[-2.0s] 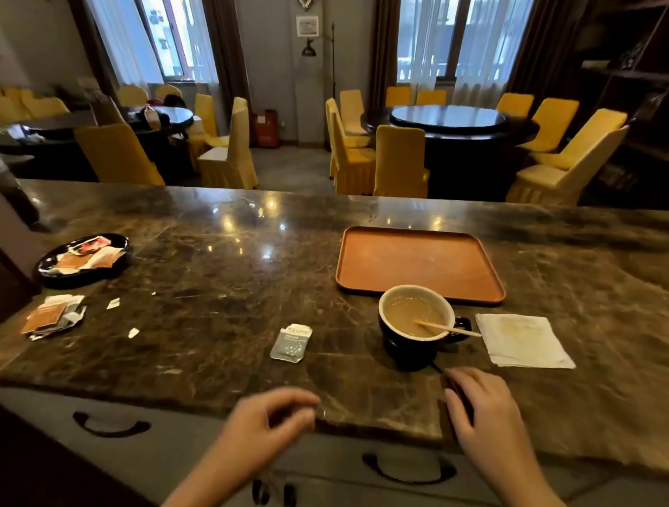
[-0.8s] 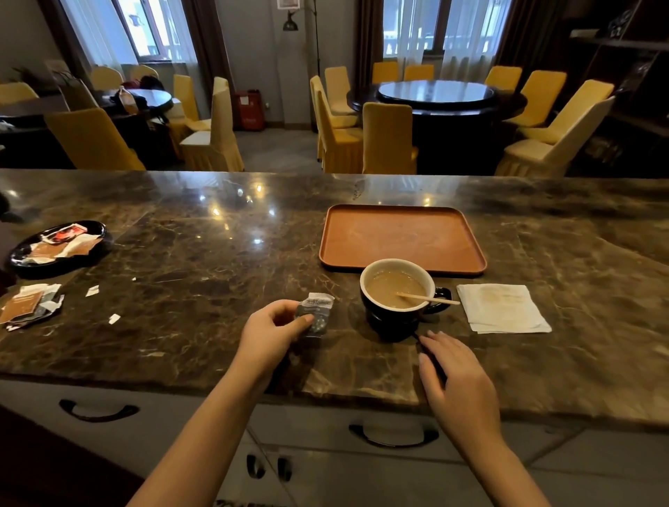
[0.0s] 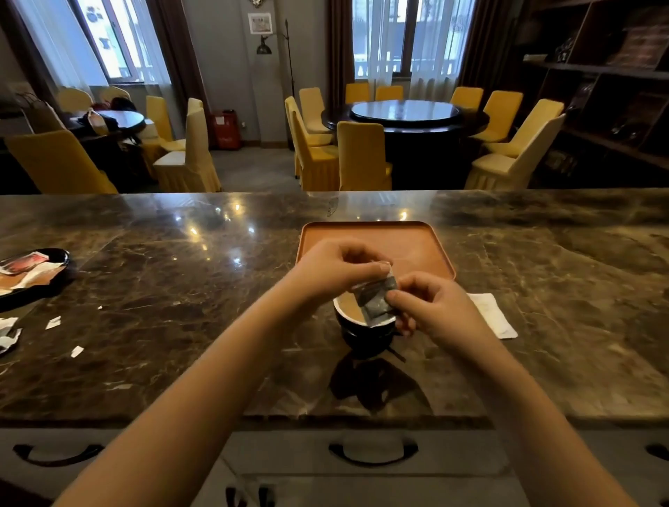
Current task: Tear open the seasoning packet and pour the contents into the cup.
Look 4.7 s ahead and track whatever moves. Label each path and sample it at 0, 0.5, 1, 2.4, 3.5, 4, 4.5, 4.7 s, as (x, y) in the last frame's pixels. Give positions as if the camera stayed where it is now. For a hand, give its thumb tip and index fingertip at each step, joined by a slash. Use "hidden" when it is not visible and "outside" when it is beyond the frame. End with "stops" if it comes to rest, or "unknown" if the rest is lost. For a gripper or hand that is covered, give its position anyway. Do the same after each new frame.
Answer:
gray-green seasoning packet: (375, 299) (395, 249) (378, 263) (379, 265) (378, 263) (380, 266) (393, 254) (397, 248)
left hand: (387, 267)/(391, 263) (384, 233)/(384, 234) (367, 265)/(363, 266) (372, 273)/(363, 272) (368, 269)/(359, 271) (369, 260)/(367, 265) (387, 237)/(386, 238) (377, 238)/(374, 238)
right hand: (387, 293)/(381, 295) (396, 256)/(393, 259) (384, 266)/(380, 267) (385, 269)/(382, 269) (383, 265)/(381, 265) (387, 271)/(384, 269) (392, 253)/(389, 249) (399, 250)/(397, 244)

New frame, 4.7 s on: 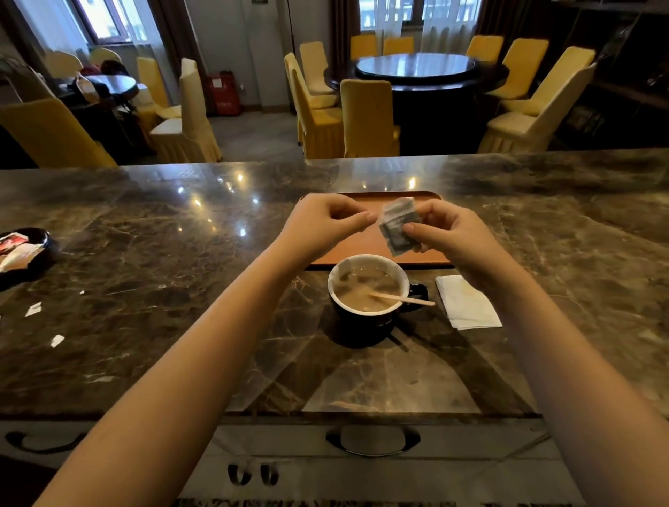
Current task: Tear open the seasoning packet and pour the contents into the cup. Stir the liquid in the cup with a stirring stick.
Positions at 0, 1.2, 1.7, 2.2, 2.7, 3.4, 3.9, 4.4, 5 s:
gray-green seasoning packet: (399, 226) (347, 224) (298, 241) (250, 305) stops
wooden stirring stick: (401, 299) (401, 299) (401, 299) (401, 299) (392, 297) (406, 271) (403, 279) (391, 268) (405, 265)
left hand: (376, 214)/(373, 214) (334, 224)/(340, 219) (289, 235)/(293, 230) (244, 298)/(238, 291) (295, 294)/(286, 272) (331, 305)/(320, 274) stops
right hand: (403, 228)/(400, 221) (359, 215)/(356, 212) (366, 226)/(363, 224) (412, 291)/(410, 280) (398, 301)/(395, 290) (414, 249)/(405, 261) (414, 252)/(402, 268) (402, 248)/(390, 261) (416, 244)/(404, 256)

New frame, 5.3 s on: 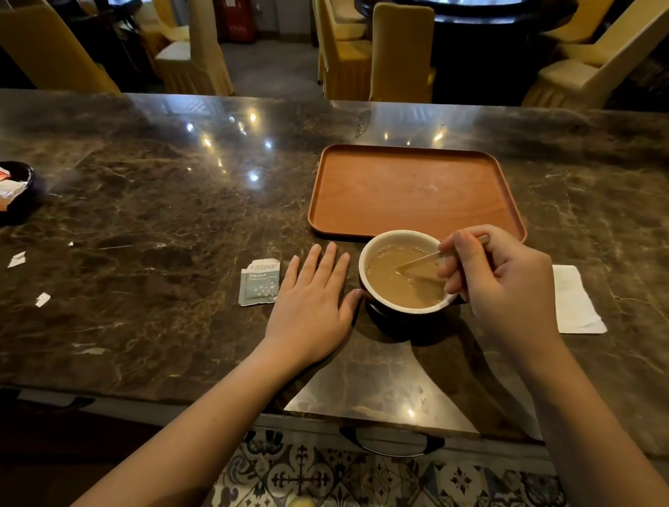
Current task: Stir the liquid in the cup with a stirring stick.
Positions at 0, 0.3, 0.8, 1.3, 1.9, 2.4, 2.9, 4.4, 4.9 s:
wooden stirring stick: (439, 254) (433, 265) (464, 273) (441, 256) (487, 252) (499, 256) (499, 272) (554, 318) (537, 324)
right hand: (459, 231)/(438, 243) (450, 241)/(430, 255) (484, 243)/(463, 259) (459, 233)/(441, 243) (523, 229)/(493, 236) (531, 241)/(501, 244) (527, 257)/(503, 261) (556, 335)/(556, 315) (547, 355)/(541, 323)

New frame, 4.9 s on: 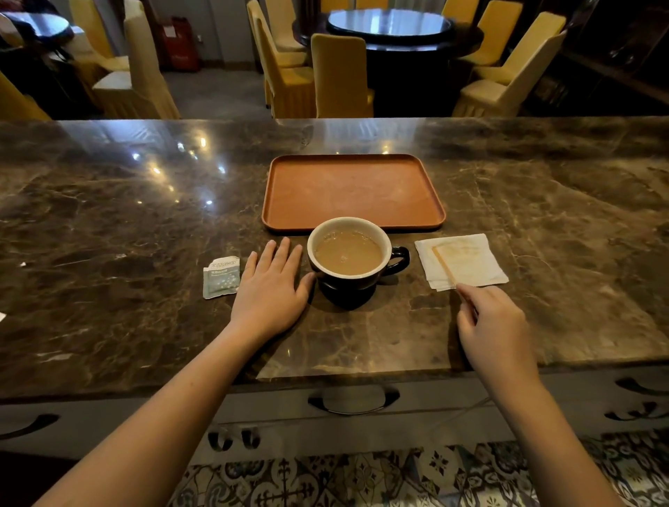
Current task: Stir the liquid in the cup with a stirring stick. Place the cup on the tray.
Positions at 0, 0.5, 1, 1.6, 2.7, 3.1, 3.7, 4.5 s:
black cup with white interior: (349, 259) (349, 259) (349, 259) (349, 257) (369, 201) (361, 170) (352, 172) (352, 173)
right hand: (465, 303)/(459, 280) (464, 319)/(458, 289) (419, 274)/(427, 235) (390, 248)/(374, 245) (408, 206)/(398, 203) (396, 171)/(388, 170) (382, 170)/(374, 173) (383, 172)/(375, 174)

